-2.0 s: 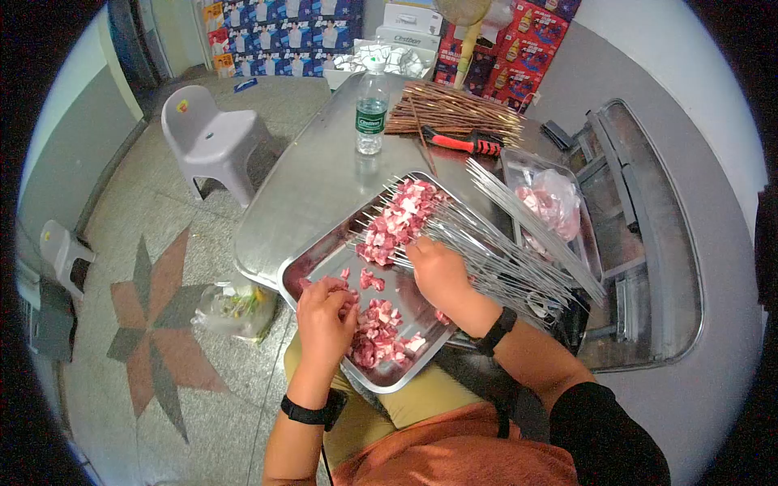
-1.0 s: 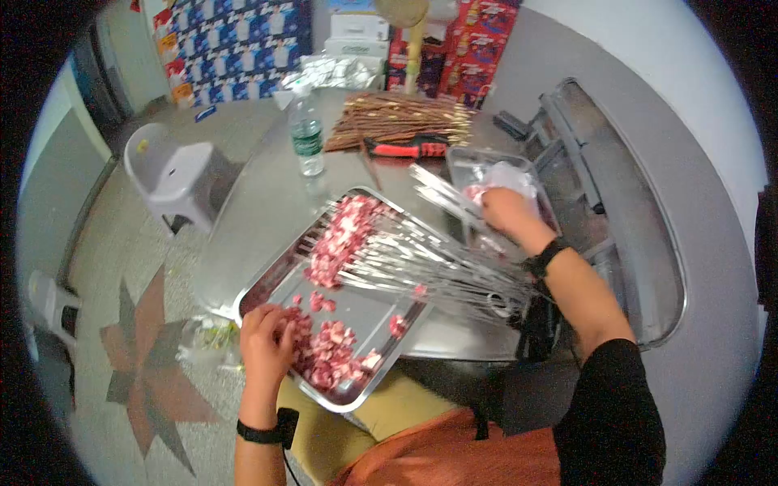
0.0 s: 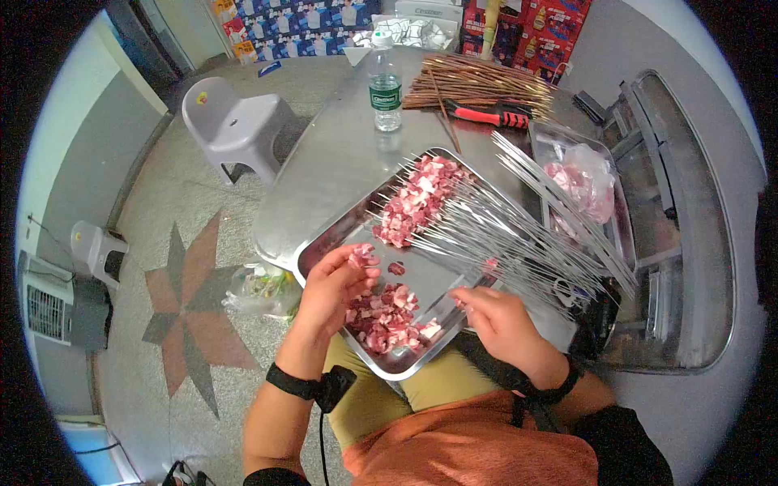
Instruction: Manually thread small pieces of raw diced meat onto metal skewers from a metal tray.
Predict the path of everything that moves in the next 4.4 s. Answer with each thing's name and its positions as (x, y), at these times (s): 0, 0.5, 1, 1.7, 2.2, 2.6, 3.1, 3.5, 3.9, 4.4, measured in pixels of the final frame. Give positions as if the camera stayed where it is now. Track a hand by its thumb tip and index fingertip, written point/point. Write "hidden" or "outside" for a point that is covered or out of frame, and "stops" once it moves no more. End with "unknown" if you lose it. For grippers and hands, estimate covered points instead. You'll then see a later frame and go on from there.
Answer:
thin metal skewer: (468, 306) (439, 310) (431, 315) (428, 313) (476, 302) (479, 302) (473, 303) (469, 305) (469, 303) (480, 309)
pink chunk of raw meat: (362, 255) (353, 272) (351, 273) (371, 284) (430, 270) (431, 272) (421, 276) (418, 278) (420, 277) (431, 282)
left hand: (356, 259)/(363, 246) (342, 262)/(352, 247) (341, 266)/(345, 249) (333, 271)/(338, 261) (377, 309)/(374, 297) (377, 293)/(379, 283) (363, 289)/(362, 280) (375, 329)/(379, 322) (367, 293)/(372, 289) (359, 279)/(360, 272)
right hand: (472, 307)/(459, 292) (450, 326)/(431, 302) (440, 331)/(418, 304) (438, 327)/(420, 304) (485, 312)/(472, 296) (488, 309)/(476, 294) (479, 311)/(469, 297) (474, 313)/(464, 299) (474, 314)/(466, 299) (486, 319)/(479, 305)

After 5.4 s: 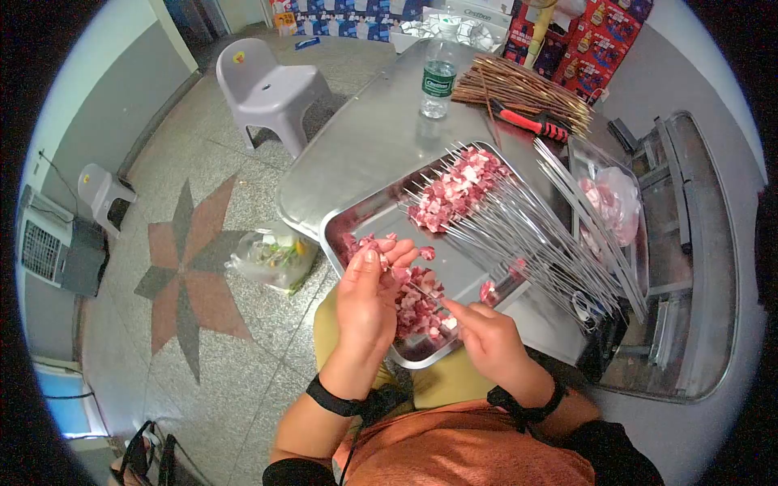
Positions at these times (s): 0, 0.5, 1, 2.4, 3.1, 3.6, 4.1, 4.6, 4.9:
thin metal skewer: (455, 307) (457, 314) (450, 322) (460, 323) (456, 325) (458, 329) stops
pink chunk of raw meat: (400, 275) (404, 280) (401, 287) hidden (403, 293) (407, 295) (400, 295) (411, 301) (414, 288)
small fatty meat cube: (382, 260) (384, 263) (389, 277) (369, 266) (384, 282) (370, 278) (380, 283) (384, 282) (387, 282)
left hand: (372, 246)/(388, 240) (369, 245)/(390, 242) (373, 259)/(393, 260) (372, 263)/(376, 243) (366, 263)/(389, 259) (344, 259)/(367, 253) (360, 267)/(381, 260) (375, 271)/(402, 276) (389, 272)/(411, 272)
right hand: (463, 325)/(446, 298) (465, 330)/(450, 304) (457, 337)/(443, 310) (470, 338)/(453, 311) (464, 342)/(448, 312) (468, 346)/(450, 317) (462, 345)/(444, 316) (462, 340)/(443, 319) (456, 339)/(439, 320)

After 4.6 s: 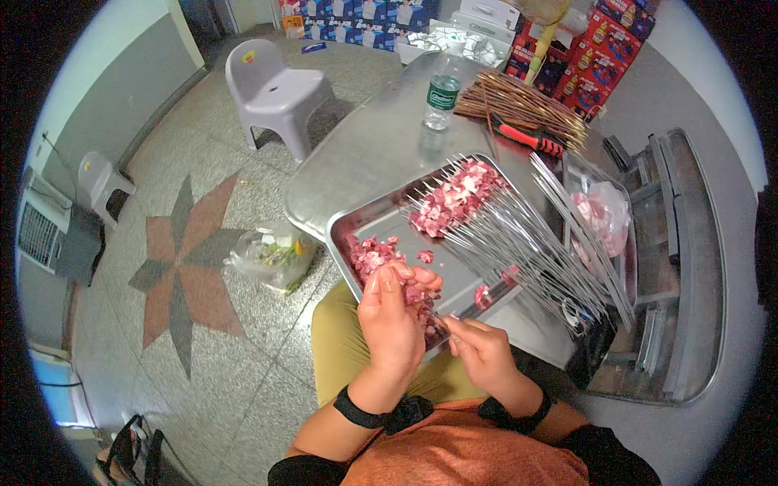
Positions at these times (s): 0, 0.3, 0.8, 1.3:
thin metal skewer: (452, 327) (453, 329) (457, 323) (511, 303)
pink chunk of raw meat: (413, 295) (416, 284) (415, 287) (479, 263)
left hand: (383, 265)/(407, 271) (396, 266)/(415, 268) (375, 255)/(399, 255) (415, 284)/(418, 269)
right hand: (458, 335)/(441, 315) (453, 333)/(437, 316) (464, 332)/(447, 312) (516, 313)/(502, 291)

